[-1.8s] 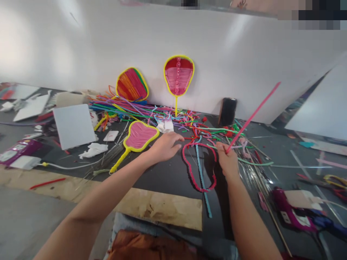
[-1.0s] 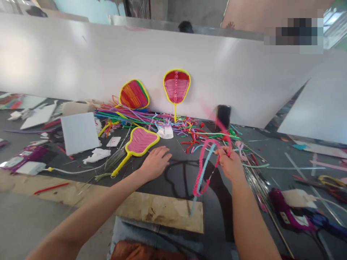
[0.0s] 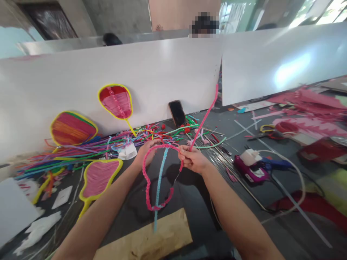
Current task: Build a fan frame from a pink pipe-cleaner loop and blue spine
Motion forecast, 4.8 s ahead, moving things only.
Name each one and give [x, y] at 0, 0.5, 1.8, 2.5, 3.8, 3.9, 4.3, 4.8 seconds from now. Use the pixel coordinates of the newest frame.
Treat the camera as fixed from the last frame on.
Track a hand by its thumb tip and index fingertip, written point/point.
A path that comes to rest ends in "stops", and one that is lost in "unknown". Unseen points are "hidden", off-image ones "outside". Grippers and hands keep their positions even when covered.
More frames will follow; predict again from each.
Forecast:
pink pipe-cleaner loop frame with blue spine: [161, 176] [151, 191] [148, 194] [148, 192] [148, 161] [154, 159] [145, 173] [144, 175]
long pink pipe cleaner: [202, 126] [186, 130] hidden [166, 163] stops
left hand: [159, 144]/[160, 141] [140, 174]/[141, 169] [145, 242]/[147, 236] [134, 247]/[137, 245] [150, 192]/[157, 194] [151, 195]/[157, 195] [129, 180]/[134, 178] [130, 183]/[132, 185]
right hand: [180, 150]/[183, 153] [171, 156]/[169, 155] unknown

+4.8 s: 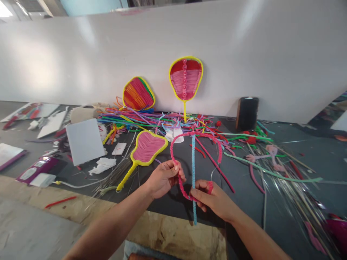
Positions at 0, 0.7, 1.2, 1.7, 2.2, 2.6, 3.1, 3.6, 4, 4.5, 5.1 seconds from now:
pink pipe-cleaner loop frame with blue spine: [194, 166] [185, 194] [187, 216] [187, 220] [187, 221] [186, 223] [186, 224] [191, 215] [187, 217] [188, 219] [188, 222]
left hand: [181, 167]/[179, 169] [172, 159]/[175, 157] [184, 178]/[189, 175] [183, 179]/[189, 182] [186, 180]/[189, 180] [185, 180]/[189, 181] [184, 180]/[189, 181] [181, 176]/[186, 175] [179, 175]/[187, 177] [182, 177]/[188, 178] [184, 179]/[189, 179]
right hand: [190, 189]/[196, 199] [211, 179]/[202, 173] [193, 177]/[190, 176] [194, 181]/[189, 182] [195, 182]/[190, 182] [194, 182]/[191, 183] [194, 182]/[190, 183] [199, 177]/[193, 175] [199, 178]/[192, 179] [197, 180]/[192, 181] [197, 182]/[192, 183]

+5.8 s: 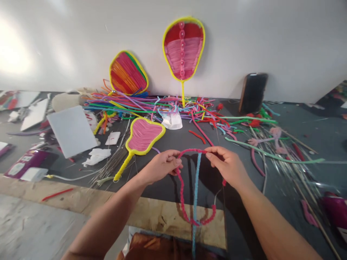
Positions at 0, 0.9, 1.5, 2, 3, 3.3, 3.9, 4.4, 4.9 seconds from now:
pink pipe-cleaner loop frame with blue spine: [197, 186] [191, 181] [194, 201] [190, 206] [190, 206] [197, 190] [194, 178] [192, 179] [199, 164]
left hand: [181, 159]/[183, 157] [176, 154]/[178, 149] [185, 163]/[189, 156] [182, 165]/[192, 166] [183, 164]/[192, 166] [183, 152]/[183, 148] [181, 154]/[179, 157] [178, 152]/[178, 157] [191, 181]/[197, 169]
right hand: [207, 153]/[204, 152] [208, 151]/[203, 152] [199, 163]/[194, 161] [197, 167]/[192, 167] [197, 167]/[191, 167] [205, 153]/[201, 152] [212, 148]/[208, 149] [210, 150]/[205, 152] [225, 143]/[218, 142]

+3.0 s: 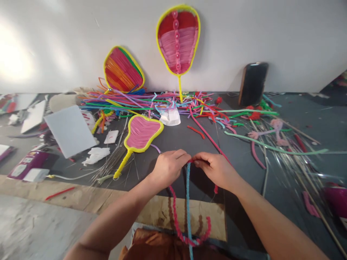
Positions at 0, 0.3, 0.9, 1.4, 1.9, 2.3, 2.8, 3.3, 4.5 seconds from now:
pink pipe-cleaner loop frame with blue spine: [189, 201] [196, 185] [192, 173] [191, 174] [197, 160] [182, 142] [186, 145] [187, 135] [182, 135]
long pink pipe cleaner: [213, 142] [213, 142] [213, 142] [213, 142] [213, 142] [213, 142] [213, 142] [213, 142] [234, 145]
left hand: [181, 160]/[191, 161] [181, 147]/[182, 144] [179, 150]/[178, 153] [176, 149]/[176, 153] [188, 177]/[196, 165] [185, 161]/[187, 150] [187, 164]/[190, 153] [190, 168]/[189, 158] [187, 168]/[187, 156]
right hand: [196, 162]/[189, 163] [204, 148]/[199, 148] [210, 143]/[206, 144] [209, 145]/[204, 147] [223, 137]/[216, 137] [207, 148]/[202, 147] [196, 155]/[199, 161] [210, 141]/[204, 141] [238, 152]/[230, 148]

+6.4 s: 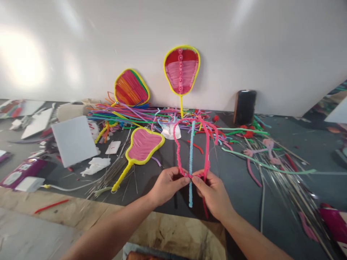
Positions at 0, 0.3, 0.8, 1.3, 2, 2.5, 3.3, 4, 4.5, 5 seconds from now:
pink pipe-cleaner loop frame with blue spine: [192, 148] [192, 147] [189, 148] [189, 151] [196, 144] [189, 147] [186, 187] [186, 187] [186, 187] [181, 183]
long pink pipe cleaner: [207, 159] [208, 158] [207, 159] [208, 161] [213, 156] [230, 157] [256, 196] [275, 212] [237, 188] [230, 169]
left hand: [192, 179]/[190, 178] [191, 178]/[189, 178] [191, 180]/[189, 180] [192, 182]/[190, 178] [189, 174]/[188, 166] [186, 169]/[180, 164] [166, 197]/[166, 190] [175, 159]/[180, 151] [190, 156]/[194, 157] [181, 147]/[186, 146]
right hand: [194, 175]/[193, 179] [193, 176]/[192, 180] [193, 175]/[194, 181] [195, 175]/[195, 180] [197, 171]/[196, 175] [234, 159]/[226, 154] [264, 211]/[254, 205] [274, 218]/[267, 205] [238, 187]/[234, 181] [222, 162]/[217, 161]

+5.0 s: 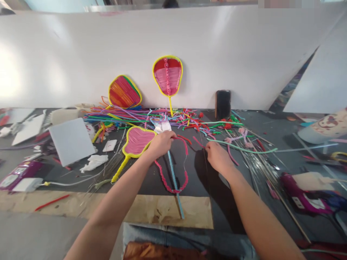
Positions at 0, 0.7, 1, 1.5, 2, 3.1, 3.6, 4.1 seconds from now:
pink pipe-cleaner loop frame with blue spine: [172, 165] [201, 138] [201, 132] [196, 130] [202, 137] [208, 144] [190, 133] [186, 131]
long pink pipe cleaner: [213, 154] [218, 186] [219, 188] [220, 190] [222, 192] [218, 188] stops
left hand: [171, 139]/[176, 139] [184, 154]/[185, 151] [192, 161]/[192, 152] [185, 155]/[188, 153] [185, 157]/[188, 155] [184, 152]/[184, 157] [185, 158]/[182, 152] [184, 154]/[179, 150]
right hand: [207, 149]/[203, 150] [197, 150]/[196, 157] [195, 155]/[189, 153] [197, 153]/[190, 151] [193, 156]/[188, 155] [206, 146]/[203, 150] [199, 150]/[193, 153] [195, 154]/[191, 153]

